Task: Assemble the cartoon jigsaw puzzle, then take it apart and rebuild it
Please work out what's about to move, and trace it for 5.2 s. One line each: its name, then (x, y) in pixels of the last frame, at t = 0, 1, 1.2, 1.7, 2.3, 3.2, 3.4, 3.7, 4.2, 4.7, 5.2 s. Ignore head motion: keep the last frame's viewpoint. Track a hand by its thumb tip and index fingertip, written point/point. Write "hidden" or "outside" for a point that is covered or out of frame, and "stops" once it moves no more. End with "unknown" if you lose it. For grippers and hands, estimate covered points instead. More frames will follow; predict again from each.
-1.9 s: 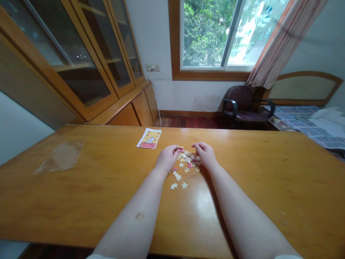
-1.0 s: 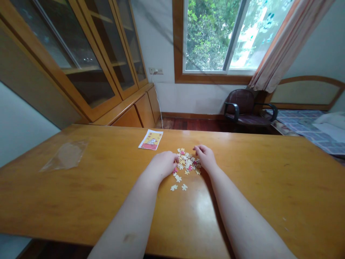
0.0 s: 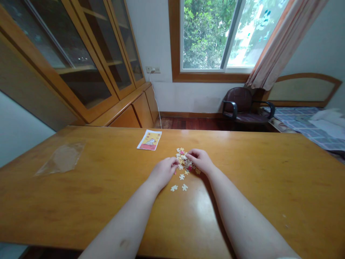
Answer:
pile of small jigsaw puzzle pieces: (184, 162) (185, 163) (187, 162) (187, 164) (189, 171) (187, 170) (187, 170) (186, 168) (186, 165) (186, 163) (186, 163)
left hand: (177, 166)/(178, 167) (186, 174)/(182, 151) (188, 170)/(186, 152) (181, 194)/(180, 159) (192, 177)/(189, 158) (180, 159)/(178, 150) (186, 170)/(181, 154) (186, 157)/(184, 151) (185, 153)/(187, 149) (167, 161)/(170, 160) (173, 178)/(167, 158)
right hand: (186, 155)/(187, 159) (188, 150)/(184, 150) (190, 149)/(187, 149) (193, 190)/(194, 157) (189, 186)/(187, 159) (190, 165)/(191, 155) (187, 184)/(189, 157) (184, 164)/(183, 153) (185, 161)/(182, 152) (212, 157)/(211, 152) (204, 182)/(209, 158)

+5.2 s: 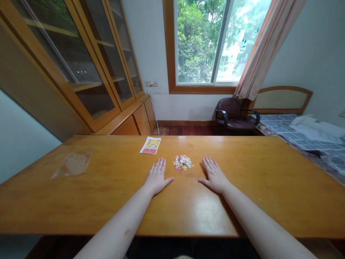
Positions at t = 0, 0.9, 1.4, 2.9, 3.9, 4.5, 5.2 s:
left hand: (172, 178)/(166, 160) (172, 176)/(170, 162) (201, 180)/(198, 181) (175, 155)/(179, 155) (180, 156)/(180, 156) stops
right hand: (199, 179)/(203, 159) (199, 179)/(201, 162) (198, 150)/(197, 152) (186, 154)/(184, 155) (185, 155)/(185, 157) (187, 155)/(182, 156) (185, 155)/(185, 154)

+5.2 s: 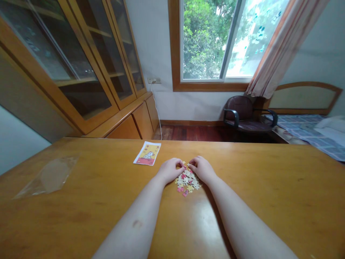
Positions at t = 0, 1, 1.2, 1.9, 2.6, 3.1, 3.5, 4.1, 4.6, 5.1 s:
left hand: (184, 168)/(183, 168) (184, 165)/(186, 161) (184, 166)/(185, 159) (183, 165)/(185, 162) (179, 165)/(180, 163) (183, 162)/(184, 159) (178, 162)/(179, 160) (182, 167)/(185, 165) (182, 167)/(184, 166) (181, 164)/(183, 164)
right hand: (190, 166)/(190, 165) (186, 169)/(187, 164) (186, 169)/(185, 162) (190, 162)/(190, 160) (190, 162)/(190, 159) (187, 165)/(185, 162) (186, 167)/(185, 160) (191, 160)/(189, 161) (186, 169)/(185, 168) (186, 171)/(186, 169)

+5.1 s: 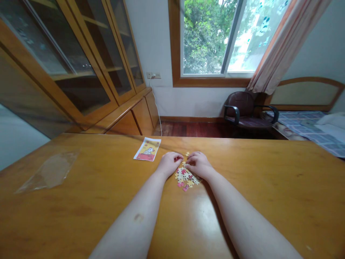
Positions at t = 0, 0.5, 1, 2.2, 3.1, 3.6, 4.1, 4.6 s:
right hand: (186, 166)/(186, 165) (193, 158)/(192, 159) (195, 159)/(190, 161) (192, 155)/(188, 156) (193, 153)/(191, 160) (196, 152)/(195, 162) stops

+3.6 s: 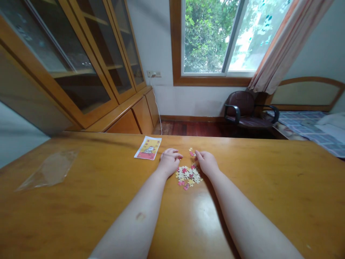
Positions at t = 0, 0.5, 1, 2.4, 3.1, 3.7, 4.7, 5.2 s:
left hand: (177, 159)/(182, 158) (180, 163)/(188, 161) (180, 163)/(187, 160) (177, 158)/(182, 158) (178, 159)/(183, 160) (178, 159)/(184, 160) (184, 161)/(182, 165) (184, 160)/(184, 165)
right hand: (196, 151)/(196, 161) (194, 152)/(194, 163) (194, 152)/(194, 162) (188, 165)/(187, 164) (192, 158)/(193, 159) (194, 153)/(193, 160) (189, 159)/(187, 162) (189, 158)/(188, 161)

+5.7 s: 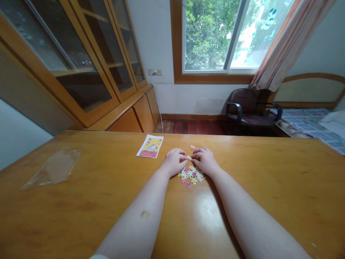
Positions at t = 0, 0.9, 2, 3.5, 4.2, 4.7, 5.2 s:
left hand: (187, 160)/(189, 161) (185, 162)/(190, 158) (176, 155)/(180, 152) (185, 166)/(194, 164) (184, 162)/(191, 160) stops
right hand: (192, 159)/(191, 159) (198, 155)/(194, 156) (198, 169)/(196, 163) (194, 154)/(197, 164) (194, 155)/(195, 161) (197, 160)/(192, 159) (194, 159)/(191, 155)

